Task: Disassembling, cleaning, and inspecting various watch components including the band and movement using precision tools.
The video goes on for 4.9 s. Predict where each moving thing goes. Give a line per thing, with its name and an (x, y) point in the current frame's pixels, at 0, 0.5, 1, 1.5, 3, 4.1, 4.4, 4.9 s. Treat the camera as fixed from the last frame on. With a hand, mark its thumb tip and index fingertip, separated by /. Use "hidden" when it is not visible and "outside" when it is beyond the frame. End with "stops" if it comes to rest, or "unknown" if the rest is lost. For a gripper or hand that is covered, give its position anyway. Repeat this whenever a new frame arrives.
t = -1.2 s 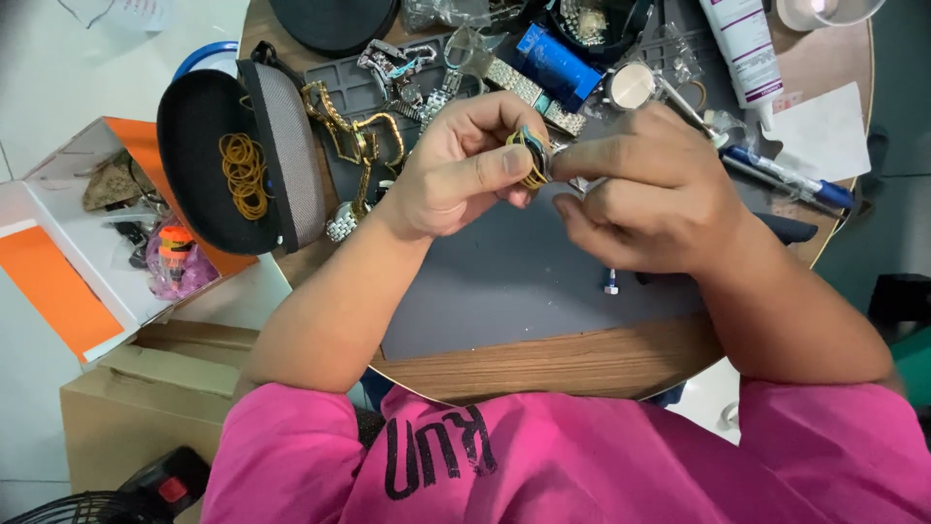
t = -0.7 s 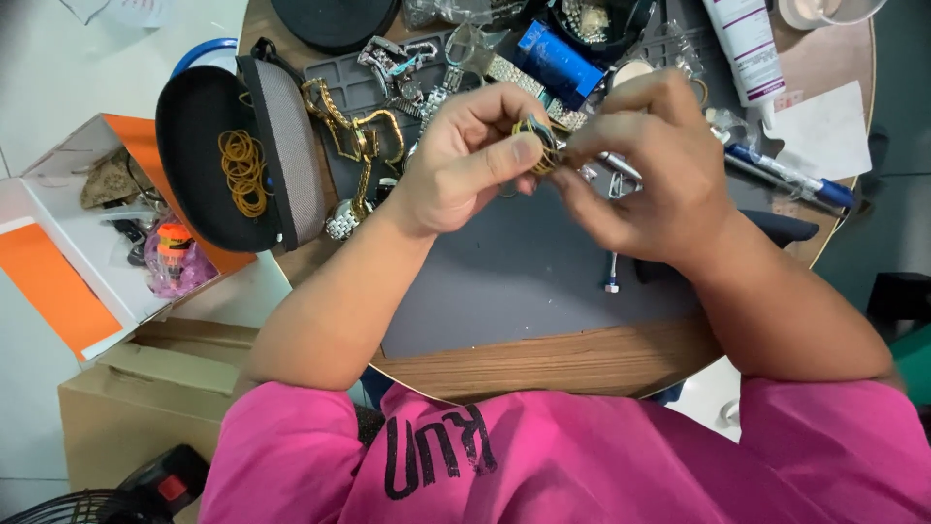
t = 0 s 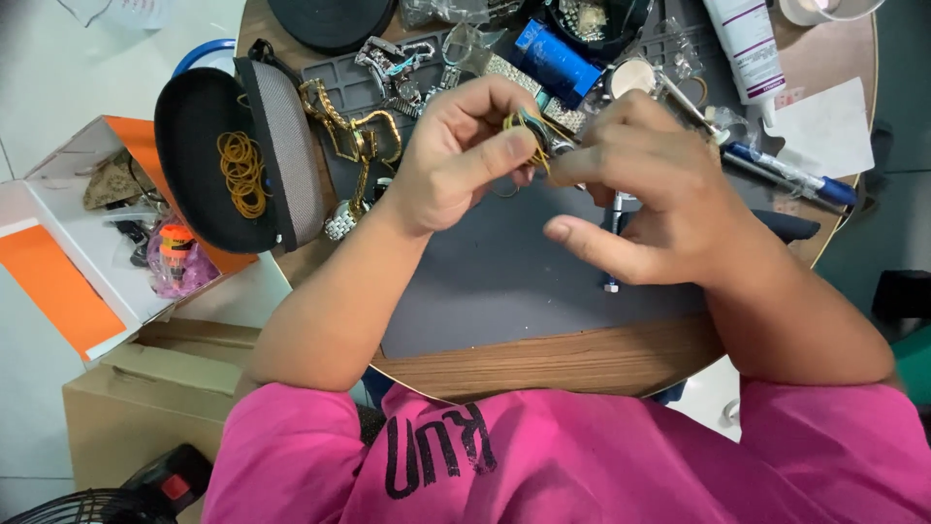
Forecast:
small metal watch case: (529, 138) (546, 159) (568, 176) (547, 136) (559, 93) (572, 112) (556, 121) (577, 131)
yellow rubber band: (540, 153) (568, 177) (576, 160) (572, 148) (567, 93) (572, 111) (555, 118) (578, 131)
left hand: (531, 148)/(534, 134) (549, 174)/(552, 155) (568, 199)/(565, 182) (550, 153)/(552, 135) (543, 123)/(542, 90) (574, 157)/(580, 80) (570, 152)/(542, 96) (574, 164)/(566, 108)
right hand: (557, 226)/(557, 193) (587, 213)/(593, 225) (615, 117)/(600, 146) (609, 166)/(599, 186) (585, 135)/(593, 78) (594, 120)/(610, 96) (570, 162)/(601, 123) (590, 141)/(592, 109)

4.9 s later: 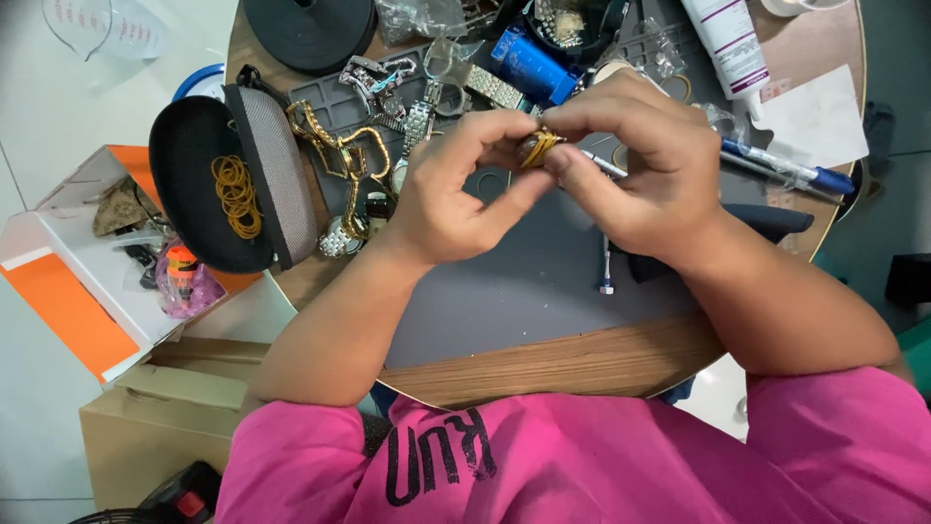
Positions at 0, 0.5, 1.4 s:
left hand: (543, 177)/(526, 126) (528, 167)/(531, 126) (530, 168)/(543, 146)
right hand: (553, 156)/(550, 125) (554, 158)/(558, 139) (569, 166)/(573, 154)

